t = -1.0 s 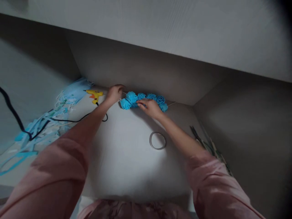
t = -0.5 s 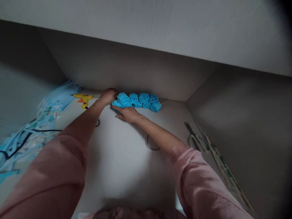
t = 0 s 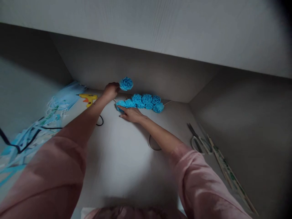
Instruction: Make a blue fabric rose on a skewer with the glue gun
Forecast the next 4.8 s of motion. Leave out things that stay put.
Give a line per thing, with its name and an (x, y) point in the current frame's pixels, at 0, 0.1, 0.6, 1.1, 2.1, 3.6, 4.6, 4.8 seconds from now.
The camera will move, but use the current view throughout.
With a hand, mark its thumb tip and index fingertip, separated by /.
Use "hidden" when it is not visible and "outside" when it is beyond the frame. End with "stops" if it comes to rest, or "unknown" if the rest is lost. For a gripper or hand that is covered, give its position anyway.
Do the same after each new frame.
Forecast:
blue fabric rose on a skewer: (126, 84) (130, 82) (146, 87) (153, 99) (117, 112) (144, 120) (137, 137) (131, 125)
left hand: (119, 88)/(123, 90) (120, 88)/(124, 88) (132, 106)/(134, 109) (132, 134)/(131, 134) (118, 144)/(117, 147) (63, 132)/(70, 130) (137, 131)/(136, 132) (126, 118)/(125, 119)
right hand: (121, 116)/(118, 105) (121, 115)/(117, 105) (136, 107)/(132, 102) (138, 109)/(132, 113) (114, 120)/(118, 128) (143, 131)/(139, 133) (137, 137)/(134, 141) (149, 133)/(141, 130)

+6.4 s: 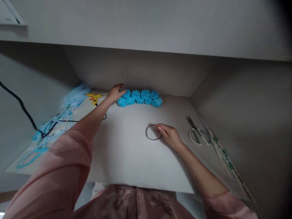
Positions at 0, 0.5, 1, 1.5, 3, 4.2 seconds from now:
left hand: (125, 91)/(124, 85) (121, 90)/(125, 87) (120, 96)/(126, 92) (122, 92)/(122, 89) (123, 102)/(121, 91) (118, 96)/(118, 93)
right hand: (158, 127)/(153, 126) (158, 127)/(153, 126) (158, 127)/(153, 127) (158, 127)/(153, 127) (158, 127)/(153, 127) (128, 98)/(123, 92)

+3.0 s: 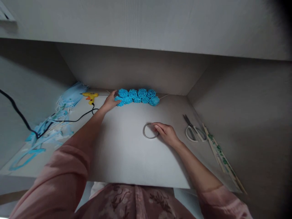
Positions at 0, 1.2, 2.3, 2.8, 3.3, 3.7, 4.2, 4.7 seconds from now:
left hand: (121, 101)/(118, 90) (115, 96)/(115, 92) (116, 97)/(117, 93) (124, 95)/(122, 88) (123, 96)/(123, 90) (122, 96)/(121, 90) (122, 96)/(121, 88) (121, 94)/(120, 90)
right hand: (155, 125)/(150, 125) (125, 97)/(120, 91) (126, 99)/(121, 88) (144, 103)/(140, 97) (159, 119)/(157, 117) stops

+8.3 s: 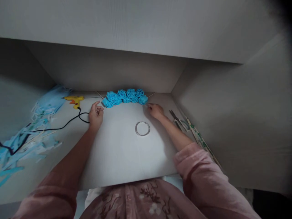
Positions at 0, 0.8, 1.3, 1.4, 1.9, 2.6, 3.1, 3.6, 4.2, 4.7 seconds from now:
left hand: (101, 111)/(99, 102) (107, 111)/(108, 107) (124, 105)/(125, 106) (125, 104)/(126, 104) (126, 102)/(126, 101) (126, 102)/(125, 102) (132, 107)/(133, 105) (132, 109)/(134, 107) stops
right hand: (148, 107)/(146, 106) (135, 105)/(135, 105) (136, 103)/(136, 102) (136, 102)/(136, 101) (137, 102)/(136, 101) (136, 102)/(135, 102) (142, 89)/(143, 83) (138, 94)/(138, 84) (138, 98)/(136, 85) (137, 99)/(136, 86)

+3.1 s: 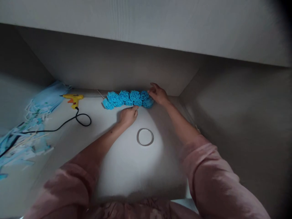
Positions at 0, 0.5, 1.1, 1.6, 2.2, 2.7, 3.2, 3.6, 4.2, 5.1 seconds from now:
left hand: (135, 110)/(136, 107) (135, 112)/(137, 110) (135, 113)/(138, 111) (135, 113)/(138, 111) (135, 113)/(138, 111) (136, 113)/(138, 112) (136, 113)/(138, 112) (136, 114)/(139, 113) (136, 112)/(138, 111) (128, 122)/(131, 121)
right hand: (148, 91)/(149, 84) (143, 96)/(144, 84) (142, 100)/(142, 85) (142, 101)/(141, 87) (134, 97)/(133, 83) (132, 97)/(128, 85) (127, 97)/(124, 85) (126, 97)/(120, 86) (141, 111)/(136, 101) (151, 142)/(152, 143)

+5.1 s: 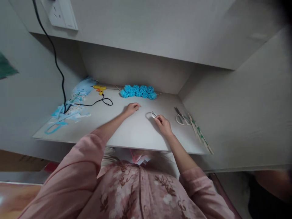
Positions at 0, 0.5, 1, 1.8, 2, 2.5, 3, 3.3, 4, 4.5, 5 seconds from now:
coil of silver wire: (151, 116) (152, 116) (156, 112) (156, 111) (156, 110) (155, 111) (155, 111) (155, 111) (155, 111) (155, 111) hidden
yellow glue gun: (100, 89) (100, 89) (100, 89) (100, 77) (101, 79) (121, 103) (132, 117) (126, 119) (126, 122) stops
stack of blue face masks: (85, 87) (85, 87) (85, 87) (86, 88) (105, 87) (109, 89) (109, 89) (111, 90) (129, 83) (159, 93) (161, 99)
left hand: (139, 106)/(140, 107) (114, 105)/(116, 103) (103, 106)/(105, 106) (101, 82)/(98, 77) (100, 83)/(97, 75) (114, 110)/(116, 101) (117, 99)/(116, 93) (115, 99)/(113, 92) (120, 99)/(125, 95) (91, 96)/(87, 94) (71, 97)/(71, 101)
right hand: (155, 118)/(155, 120) (153, 119)/(154, 122) (159, 115)/(159, 118) (160, 115)/(160, 120) (159, 115)/(160, 120) (147, 112)/(145, 110) (132, 113)/(131, 111) (124, 116)/(128, 109) (127, 93)/(128, 91) (160, 102)/(161, 102) (160, 106)/(161, 106)

